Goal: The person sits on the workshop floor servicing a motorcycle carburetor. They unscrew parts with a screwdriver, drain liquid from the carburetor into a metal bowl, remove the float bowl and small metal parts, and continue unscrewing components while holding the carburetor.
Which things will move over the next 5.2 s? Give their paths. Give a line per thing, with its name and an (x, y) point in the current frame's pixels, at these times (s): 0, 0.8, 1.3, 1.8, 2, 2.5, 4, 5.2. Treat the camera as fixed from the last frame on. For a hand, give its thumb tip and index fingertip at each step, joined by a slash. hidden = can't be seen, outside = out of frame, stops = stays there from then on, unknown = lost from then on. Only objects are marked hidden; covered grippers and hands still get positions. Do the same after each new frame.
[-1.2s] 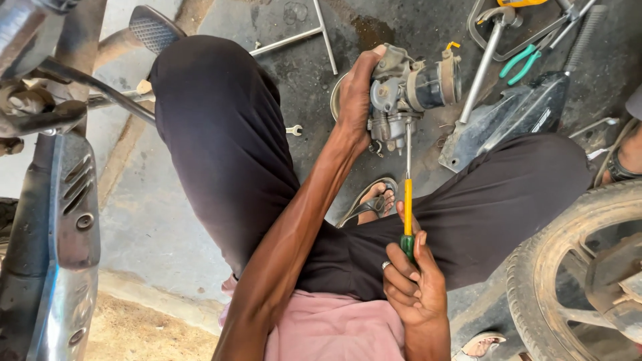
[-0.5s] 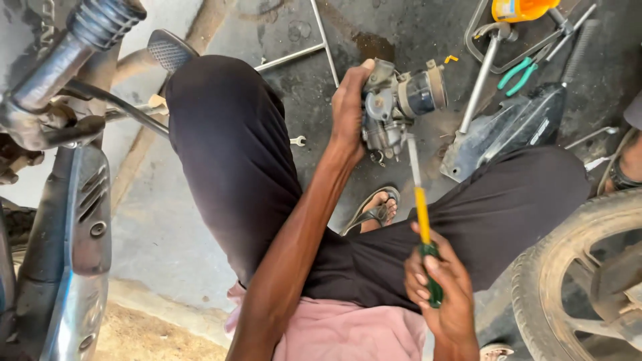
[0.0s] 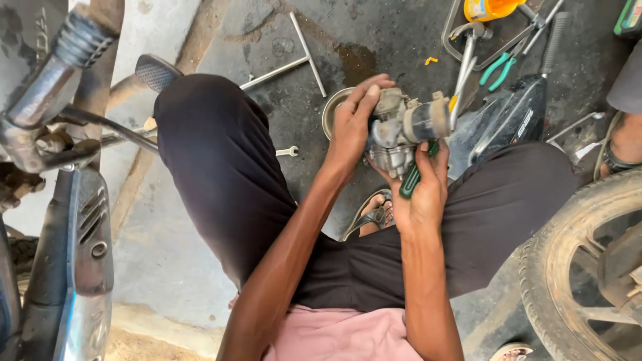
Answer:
metal motorcycle carburetor: (401, 127) (411, 128) (418, 126) (423, 135) (423, 134) (425, 132) (422, 142) (423, 142)
yellow and green screwdriver: (441, 125) (460, 109) (474, 233) (446, 234) (446, 232) (445, 233) (430, 243) (424, 244)
left hand: (374, 90)/(391, 84) (429, 135)/(417, 109) (447, 135)/(421, 104) (443, 139)/(424, 102) (445, 140)/(427, 106) (448, 139)/(423, 105) (417, 101)/(424, 90) (418, 103)/(432, 93)
right hand: (421, 147)/(426, 124) (433, 148)/(457, 120) (491, 270)/(472, 239) (467, 270)/(447, 245) (471, 266)/(447, 244) (467, 266)/(444, 242) (446, 283)/(426, 259) (441, 279)/(415, 264)

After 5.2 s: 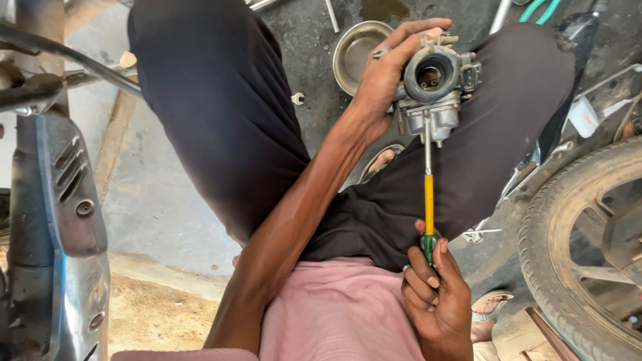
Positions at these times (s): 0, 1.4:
left hand: (431, 38)/(448, 25) (421, 52)/(437, 37)
right hand: (446, 242)/(418, 227) (438, 244)/(413, 239)

